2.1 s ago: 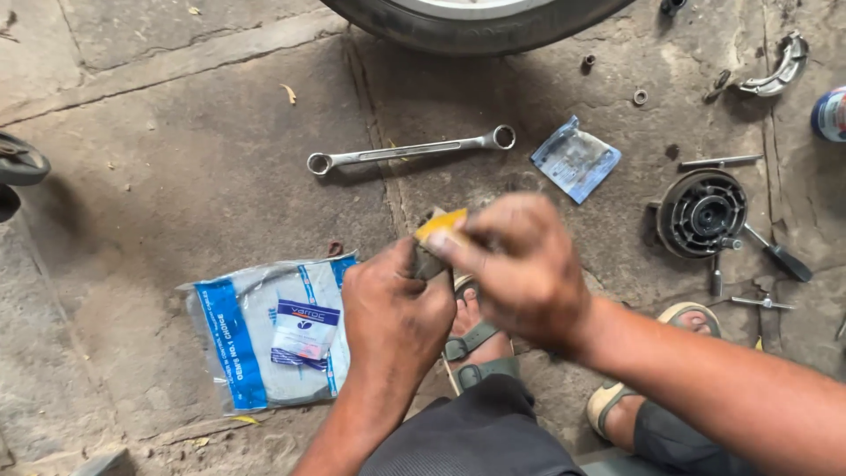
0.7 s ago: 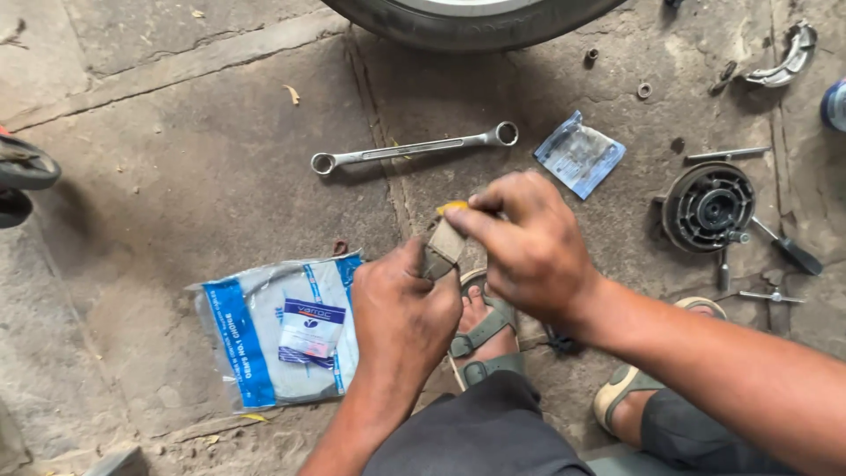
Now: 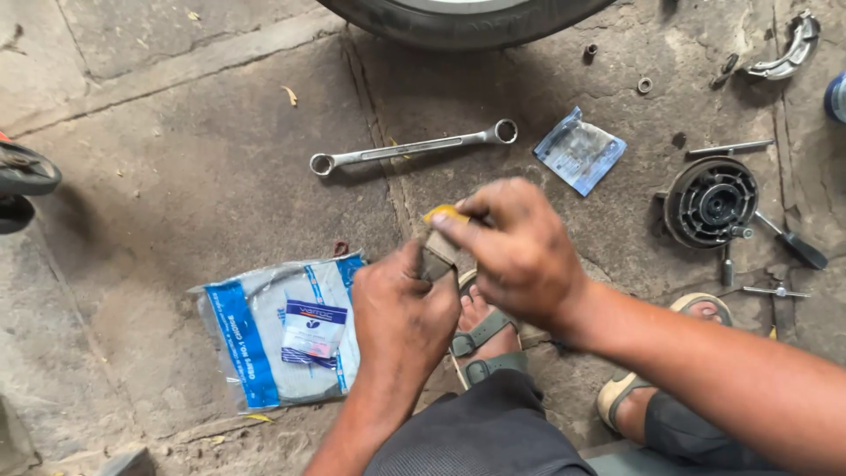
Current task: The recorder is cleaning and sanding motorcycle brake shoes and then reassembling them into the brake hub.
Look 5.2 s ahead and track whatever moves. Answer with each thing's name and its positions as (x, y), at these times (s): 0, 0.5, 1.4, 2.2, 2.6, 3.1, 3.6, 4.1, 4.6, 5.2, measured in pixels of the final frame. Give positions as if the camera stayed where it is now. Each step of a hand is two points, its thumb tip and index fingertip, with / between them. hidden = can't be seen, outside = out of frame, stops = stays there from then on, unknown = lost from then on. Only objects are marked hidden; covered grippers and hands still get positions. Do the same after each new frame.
curved brake shoe: (440, 249) (439, 253) (437, 238) (497, 258) (433, 281) (429, 288) (436, 292) (435, 282) (444, 269) (447, 258)
yellow sandpaper piece: (446, 214) (450, 221) (447, 238) (571, 202) (470, 218) (478, 247) (485, 254) (496, 230) (487, 214) (471, 229)
left hand: (442, 267)/(435, 267) (441, 269)/(438, 263) (439, 263)/(438, 247) (471, 316)/(478, 240) (435, 312)/(424, 266) (429, 307)/(416, 283) (439, 305)/(430, 289) (437, 305)/(419, 283) (445, 298)/(427, 267) (447, 278)/(445, 253)
right hand: (464, 238)/(438, 216) (473, 248)/(444, 222) (472, 281)/(441, 254) (604, 209)/(584, 178) (520, 262)/(490, 224) (508, 286)/(495, 261) (532, 296)/(509, 270) (543, 254)/(519, 230) (525, 242)/(498, 217) (503, 251)/(477, 234)

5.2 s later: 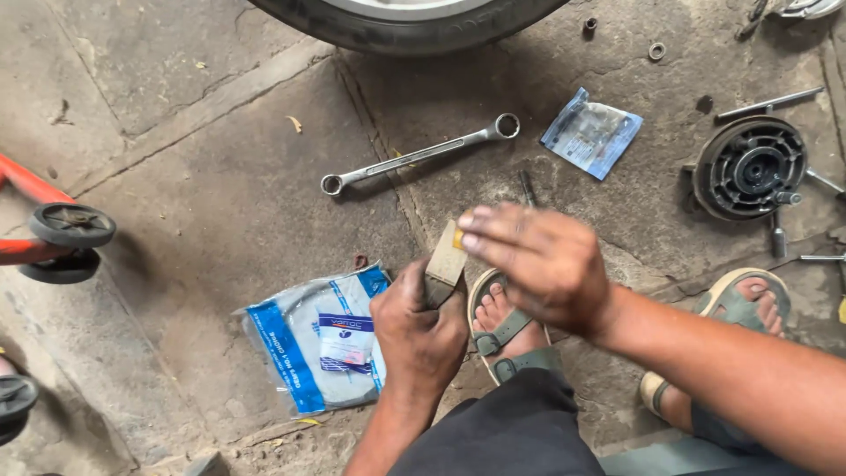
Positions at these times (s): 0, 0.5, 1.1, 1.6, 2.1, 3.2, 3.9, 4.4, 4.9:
curved brake shoe: (446, 263) (452, 261) (431, 270) (436, 273) (439, 256) (441, 257) (433, 263) (446, 279) (514, 312)
yellow sandpaper piece: (461, 234) (466, 238) (429, 251) (434, 260) (458, 261) (480, 221) (438, 251) (497, 193) (555, 179)
left hand: (448, 283)/(443, 258) (458, 279)/(451, 259) (444, 267)/(442, 270) (448, 274)/(445, 271) (449, 270)/(443, 256) (450, 278)/(439, 254) (446, 284)/(441, 265) (441, 310)/(419, 281) (474, 372)/(479, 332)
right hand: (498, 252)/(467, 239) (512, 259)/(476, 237) (468, 294)/(438, 251) (475, 285)/(439, 260) (485, 287)/(451, 264) (523, 230)/(489, 212) (476, 271)/(451, 254) (533, 201)/(502, 179) (583, 193)/(556, 168)

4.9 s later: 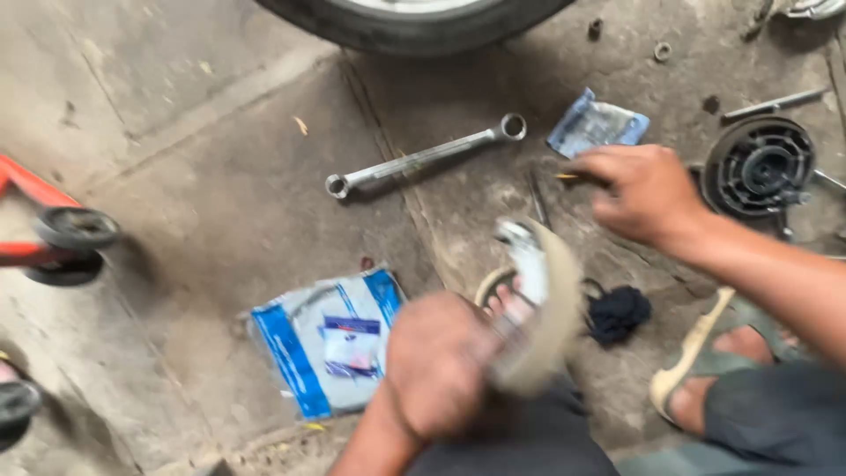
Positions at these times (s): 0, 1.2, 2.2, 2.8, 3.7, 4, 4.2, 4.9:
curved brake shoe: (542, 304) (434, 235) stops
curved brake shoe: (817, 8) hidden (507, 247) (517, 271) (499, 281) (504, 287) (498, 282) (483, 280)
yellow sandpaper piece: (571, 176) hidden (569, 178) (525, 236) (490, 259) (494, 257) (491, 255) (482, 250)
left hand: (498, 366)/(507, 324) (415, 243)/(391, 238) (494, 233)/(518, 241) (498, 255)/(524, 276) (494, 272)/(515, 280) (495, 271)/(522, 289) (486, 268)/(514, 280) (476, 258)/(500, 274)
right hand: (600, 190)/(572, 165) (751, 63)/(723, 68) (582, 173)/(568, 157) (567, 247)/(533, 239) (529, 273)/(498, 261) (517, 276)/(497, 265) (519, 276)/(493, 262) (500, 309)/(483, 272)

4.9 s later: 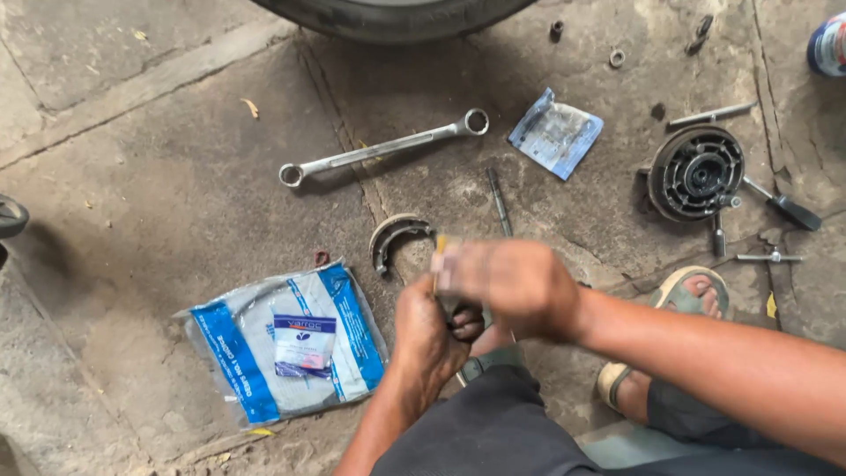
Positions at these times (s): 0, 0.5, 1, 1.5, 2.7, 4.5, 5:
curved brake shoe: (443, 278) (446, 270) (445, 277) (447, 281) (455, 292) hidden (460, 246)
yellow sandpaper piece: (443, 246) (443, 245) (444, 244) (441, 255) (466, 252) hidden (484, 205)
left hand: (437, 255)/(460, 271) (445, 271)/(463, 277) (442, 268)/(457, 279) (443, 267)/(468, 276) (440, 282)/(468, 289) (524, 299)/(553, 310) (438, 245)/(474, 259)
right hand: (460, 307)/(444, 269) (475, 273)/(463, 244) (468, 303)/(455, 270) (470, 271)/(446, 267) (489, 272)/(473, 253) (483, 243)/(466, 211) (516, 219)/(501, 216)

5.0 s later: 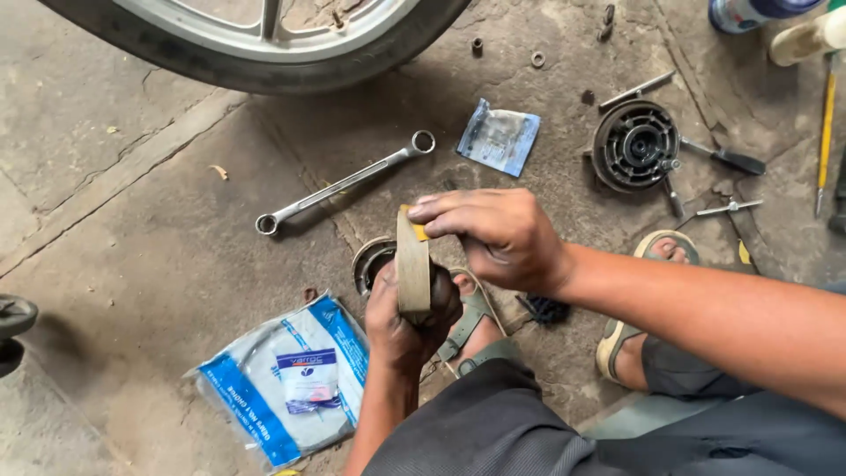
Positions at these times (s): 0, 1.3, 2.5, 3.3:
curved brake shoe: (412, 264) (425, 273) (430, 282) (428, 290)
yellow sandpaper piece: (418, 226) (420, 254) hidden hidden
left hand: (392, 267)/(428, 273) (408, 261)/(433, 267) (418, 261)/(436, 275) (417, 269)/(431, 282)
right hand: (450, 232)/(432, 232) (453, 313)/(425, 276) (449, 286)/(418, 265) (436, 289)/(414, 275)

